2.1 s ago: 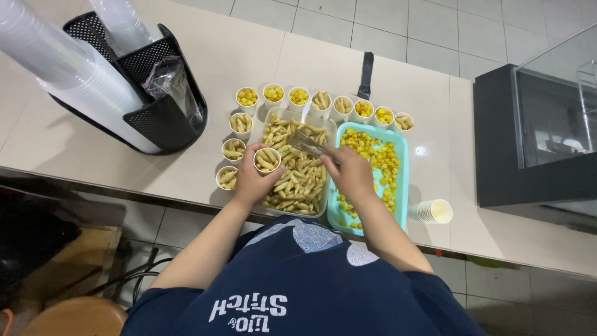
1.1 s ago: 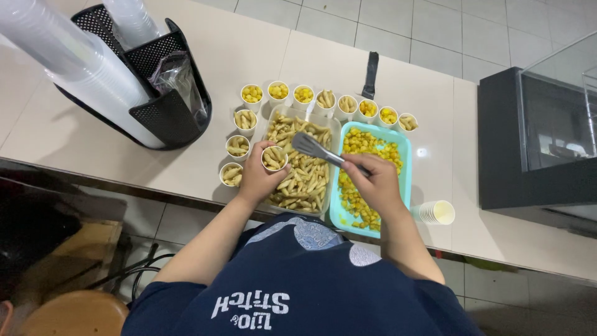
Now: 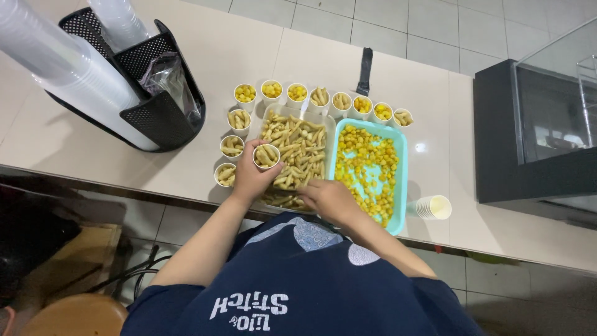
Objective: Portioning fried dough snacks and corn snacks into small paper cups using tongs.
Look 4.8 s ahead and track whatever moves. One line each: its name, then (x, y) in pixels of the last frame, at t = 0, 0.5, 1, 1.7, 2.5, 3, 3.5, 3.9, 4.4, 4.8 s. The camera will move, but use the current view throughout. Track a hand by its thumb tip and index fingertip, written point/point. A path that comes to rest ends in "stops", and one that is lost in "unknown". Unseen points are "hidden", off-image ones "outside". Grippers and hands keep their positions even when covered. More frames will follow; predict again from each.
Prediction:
metal tongs: (289, 194) (307, 156) (334, 128) (307, 168) (322, 136) (324, 144) (314, 169) (296, 157) (310, 165) (316, 168)
right hand: (302, 198)/(299, 191) (319, 164)/(321, 160) (344, 139)/(346, 133) (316, 178)/(317, 176) (327, 146)/(331, 141) (345, 154)/(346, 147) (333, 174)/(333, 166) (313, 165)/(315, 154) (328, 172)/(327, 162) (335, 173)/(334, 164)

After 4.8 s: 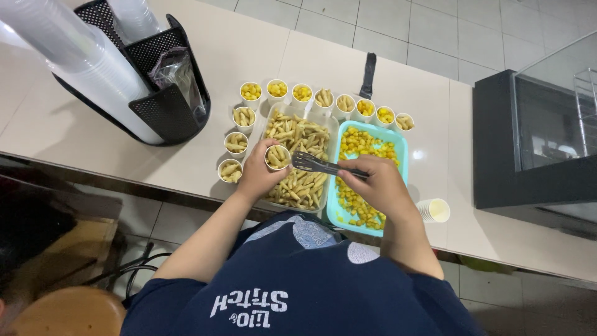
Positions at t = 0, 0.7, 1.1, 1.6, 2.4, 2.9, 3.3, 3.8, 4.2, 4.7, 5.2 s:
metal tongs: (326, 167) (311, 160) (334, 162) (311, 175) (334, 143) stops
paper cup of fried dough snacks: (277, 158) (280, 159) (277, 158) (277, 160) (292, 162) (358, 185) (419, 188) (513, 159) (535, 108) (500, 103) (493, 106)
left hand: (289, 167)/(277, 144) (290, 168)/(276, 144) (288, 167)/(273, 146) (287, 171)/(273, 149) (307, 190)/(298, 153) (341, 211)/(337, 166) (358, 211)/(352, 169) (375, 208)/(370, 176) (384, 195)/(380, 171) (396, 187)/(393, 166) (407, 192)/(406, 171)
right hand: (340, 174)/(340, 165) (325, 171)/(326, 161) (342, 177)/(348, 165) (311, 194)/(324, 172) (283, 198)/(309, 155) (319, 199)/(345, 163) (354, 205)/(379, 171) (412, 186)/(437, 159) (448, 143)/(470, 122) (437, 131)/(456, 115) (433, 132)/(453, 116)

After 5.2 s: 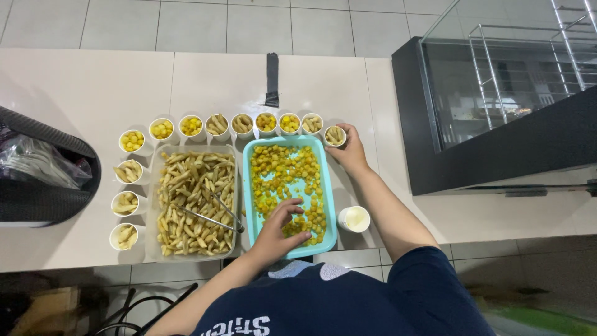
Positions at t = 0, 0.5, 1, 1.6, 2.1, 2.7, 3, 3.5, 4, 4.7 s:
paper cup of fried dough snacks: (335, 136) (340, 160) stops
stack of empty paper cups: (354, 219) (354, 219) (354, 219) (354, 219) (354, 219) (361, 210) (324, 232) (321, 242) (331, 259) (363, 206)
white paper cup: hidden hidden hidden hidden hidden hidden hidden (307, 213) (304, 227) (298, 221)
left hand: (309, 235)/(302, 213) (310, 236)/(302, 214) (306, 245)/(301, 225) (306, 245)/(297, 228) (306, 233)/(299, 213) (316, 235)/(309, 214) (310, 233)/(311, 216) (300, 233)/(303, 226) (319, 243)/(314, 206) (313, 235)/(306, 210)
right hand: (326, 148)/(337, 126) (325, 150)/(340, 122) (338, 182)/(341, 157) (308, 233)/(311, 206) (340, 213)/(353, 192) (340, 208)/(367, 185) (311, 229)/(322, 189) (308, 238)/(311, 200) (311, 244)/(309, 212) (339, 199)/(361, 175)

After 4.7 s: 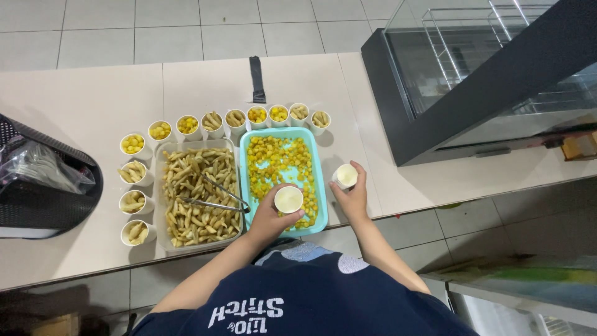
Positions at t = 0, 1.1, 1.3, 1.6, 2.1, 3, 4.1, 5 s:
metal tongs: (220, 198) (220, 198) (239, 194) (233, 195) (243, 198) (266, 224) (261, 193) (244, 167)
stack of empty paper cups: (345, 177) (328, 177) stops
white paper cup: (288, 200) (239, 206) (215, 207) (223, 213) (220, 211) (220, 194) (221, 196) (225, 198)
left hand: (301, 213)/(297, 190) (256, 218)/(244, 191) (233, 214)/(209, 192) (240, 224)/(221, 198) (237, 222)/(218, 194) (237, 201)/(222, 182) (237, 204)/(222, 183) (241, 207)/(226, 185)
right hand: (331, 184)/(352, 162) (259, 213)/(268, 182) (249, 216)/(253, 185) (252, 207)/(251, 189) (260, 213)/(264, 191) (291, 229)/(287, 217) (278, 208)/(276, 193) (262, 184)/(260, 170)

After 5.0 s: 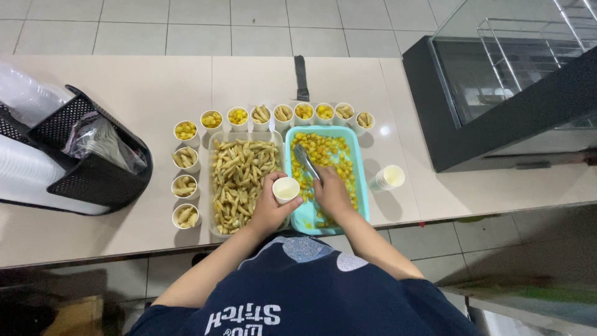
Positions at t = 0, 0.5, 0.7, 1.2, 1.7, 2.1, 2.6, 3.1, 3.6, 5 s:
metal tongs: (307, 162) (318, 144) (310, 143) (323, 152) (340, 158) (316, 143) (348, 152) (355, 173) (354, 180) (345, 175)
right hand: (316, 180)/(315, 166) (333, 166)/(327, 148) (324, 160)/(320, 150) (341, 166)/(330, 156) (350, 173)/(346, 162) (328, 154)/(320, 144) (360, 171)/(357, 162) (361, 198)/(362, 183) (358, 200)/(360, 186) (355, 193)/(357, 181)

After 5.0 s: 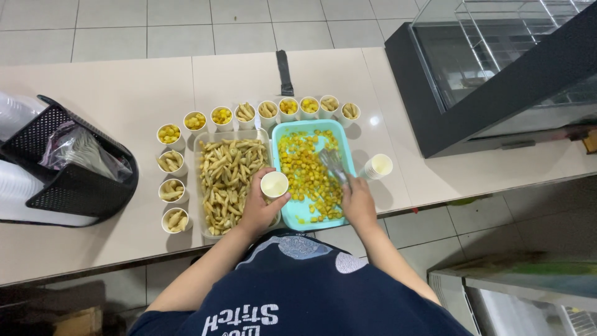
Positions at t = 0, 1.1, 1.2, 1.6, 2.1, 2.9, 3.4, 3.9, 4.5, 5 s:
metal tongs: (335, 168) (336, 172) (338, 169) (337, 166) (323, 174) (342, 174) (330, 181) (338, 181) (316, 180) (341, 161)
white paper cup: (274, 185) (286, 180) (292, 174) (304, 173) (300, 172) (295, 173) stops
left hand: (288, 196)/(274, 172) (299, 192)/(287, 167) (305, 186)/(291, 161) (315, 183)/(304, 161) (313, 183)/(298, 158) (308, 183)/(294, 161) stops
right hand: (346, 185)/(347, 174) (348, 189)/(348, 178) (351, 188)/(351, 177) (353, 189)/(351, 174) (341, 196)/(338, 179) (353, 192)/(355, 178) (344, 196)/(341, 183) (352, 195)/(348, 183) (323, 195)/(323, 178) (348, 181)/(353, 169)

